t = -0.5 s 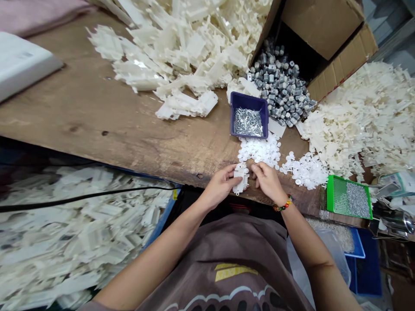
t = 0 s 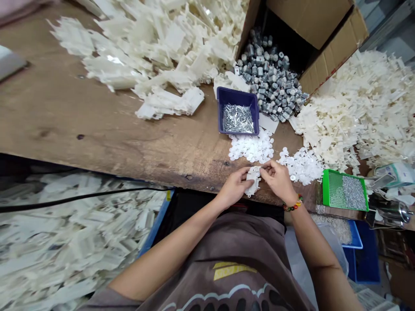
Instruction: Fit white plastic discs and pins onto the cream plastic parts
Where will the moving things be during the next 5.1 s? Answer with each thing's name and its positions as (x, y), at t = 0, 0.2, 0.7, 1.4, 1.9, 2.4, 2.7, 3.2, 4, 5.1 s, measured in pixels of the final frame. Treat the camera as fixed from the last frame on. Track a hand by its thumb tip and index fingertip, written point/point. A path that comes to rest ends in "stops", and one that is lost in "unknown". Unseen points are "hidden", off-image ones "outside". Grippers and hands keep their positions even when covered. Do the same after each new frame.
cream plastic chassis part: (253, 181) (252, 182) (252, 182) (253, 183) (253, 183) (256, 178) (254, 179) (255, 171) (252, 158) (258, 165)
left hand: (258, 182)/(258, 171) (258, 183)/(258, 171) (259, 182)/(258, 171) (259, 183)/(257, 172) (258, 184)/(258, 172) (261, 179)/(261, 164) (260, 177)/(261, 164) (261, 171)/(261, 161) (261, 163)/(253, 150) (263, 162)/(260, 146)
right hand: (261, 169)/(261, 171) (258, 172)/(259, 174) (259, 172)/(259, 174) (281, 149)/(281, 150) (278, 157)/(279, 158) (264, 163)/(263, 162) (257, 168)/(255, 174) (272, 105)/(271, 111) (258, 163)/(255, 164) (256, 177)/(257, 159)

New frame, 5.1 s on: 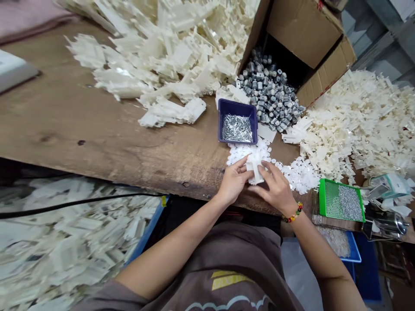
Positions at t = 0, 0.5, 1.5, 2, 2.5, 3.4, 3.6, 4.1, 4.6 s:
cream plastic chassis part: (254, 173) (252, 174) (242, 177) (226, 182) hidden hidden hidden hidden hidden
cream plastic cover: (255, 168) (255, 168) (243, 172) (228, 175) hidden hidden hidden hidden hidden
left hand: (260, 171)/(257, 154) (258, 179)/(256, 162) (246, 191)/(250, 169) (230, 192)/(235, 168) unknown
right hand: (253, 185)/(254, 167) (260, 178)/(259, 171) (240, 180)/(250, 182) (229, 185)/(232, 186) (180, 110)/(173, 105) (237, 127)/(236, 130) (238, 128)/(240, 127) (234, 161)/(236, 163) (236, 163)/(236, 165)

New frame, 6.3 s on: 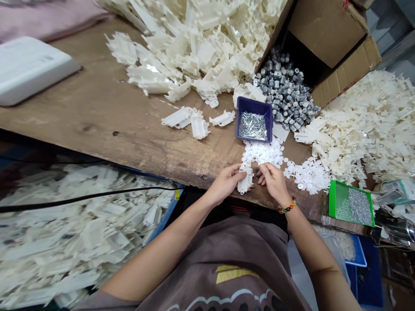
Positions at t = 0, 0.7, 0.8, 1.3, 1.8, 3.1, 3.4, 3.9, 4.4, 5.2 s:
cream plastic chassis part: (245, 178) (244, 180) (244, 181) (252, 185) (257, 187) (266, 184) (265, 184) (262, 175) (264, 173) (259, 168)
left hand: (251, 174)/(252, 169) (251, 178)/(250, 170) (251, 178)/(250, 170) (257, 185)/(258, 174) (262, 187)/(264, 175) (271, 185)/(273, 169) (271, 185)/(273, 170) (269, 175)/(268, 165) (270, 173)/(269, 164) (267, 172)/(261, 156)
right hand: (260, 165)/(258, 173) (253, 171)/(254, 176) (252, 172)/(252, 178) (274, 167)/(272, 169) (262, 175)/(261, 177) (272, 171)/(272, 174) (269, 173)/(267, 177) (281, 123)/(280, 122) (280, 130)/(281, 124) (264, 176)/(258, 170)

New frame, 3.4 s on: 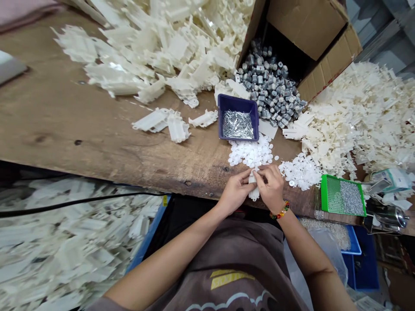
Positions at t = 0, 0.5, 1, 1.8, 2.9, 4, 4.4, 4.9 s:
cream plastic chassis part: (254, 184) (250, 175) (251, 173) (246, 168) (253, 172) (251, 183) (242, 174) (239, 179)
cream plastic cover: hidden hidden hidden hidden (257, 173) (251, 180) (243, 169) (240, 174)
left hand: (259, 185)/(262, 169) (256, 174)/(256, 164) (257, 173)/(256, 163) (253, 171)/(248, 155) (257, 173)/(254, 154) (256, 192)/(258, 169) (248, 189)/(250, 167) (245, 187)/(247, 173)
right hand: (256, 172)/(255, 177) (268, 119)/(267, 118) (267, 127)/(268, 120) (251, 176)/(245, 170) (256, 173)/(253, 169) (254, 172)/(262, 181) (241, 178)/(253, 180) (243, 179)/(244, 181)

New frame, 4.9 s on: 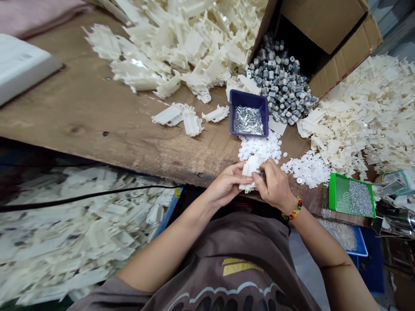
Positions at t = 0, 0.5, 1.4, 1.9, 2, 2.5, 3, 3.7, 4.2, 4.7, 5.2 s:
cream plastic chassis part: (250, 174) (237, 167) hidden hidden hidden hidden hidden hidden hidden hidden hidden
cream plastic chassis part: (192, 123) (192, 123) (184, 129) (238, 175) (241, 175) (246, 175) stops
cream plastic cover: (251, 168) (238, 163) hidden hidden hidden hidden hidden hidden hidden hidden hidden
left hand: (255, 181)/(258, 168) (242, 177)/(247, 153) (155, 197)/(174, 184) (245, 169)/(247, 168) (249, 168)/(250, 168) (254, 170)/(254, 168) (253, 170)/(253, 168) (251, 172)/(253, 167) stops
right hand: (254, 174)/(254, 176) (248, 166)/(249, 163) (187, 148)/(187, 143) (246, 126)/(245, 127) (245, 126)/(245, 128) (247, 125)/(245, 127) (249, 119)/(252, 119) (251, 161)/(252, 163) (253, 163)/(251, 168) (254, 166)/(253, 170) (254, 158)/(253, 158)

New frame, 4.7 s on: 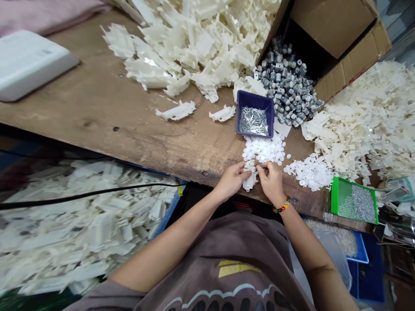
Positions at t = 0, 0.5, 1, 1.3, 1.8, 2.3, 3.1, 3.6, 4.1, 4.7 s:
cream plastic chassis part: (249, 175) (249, 175) (249, 175) (250, 176) (260, 181) stops
left hand: (256, 172)/(257, 168) (256, 175)/(256, 166) (255, 175)/(256, 167) (258, 178)/(258, 167) (265, 183)/(267, 171) (266, 183)/(267, 171) (266, 183)/(268, 169) (267, 182)/(269, 170) (265, 182)/(269, 169) (268, 180)/(270, 168)
right hand: (258, 167)/(257, 171) (258, 158)/(257, 158) (256, 169)/(254, 174) (268, 166)/(265, 168) (267, 169)/(266, 171) (266, 171)/(264, 172) (274, 166)/(274, 163) (264, 175)/(259, 176) (266, 173)/(261, 172) (281, 137)/(277, 142)

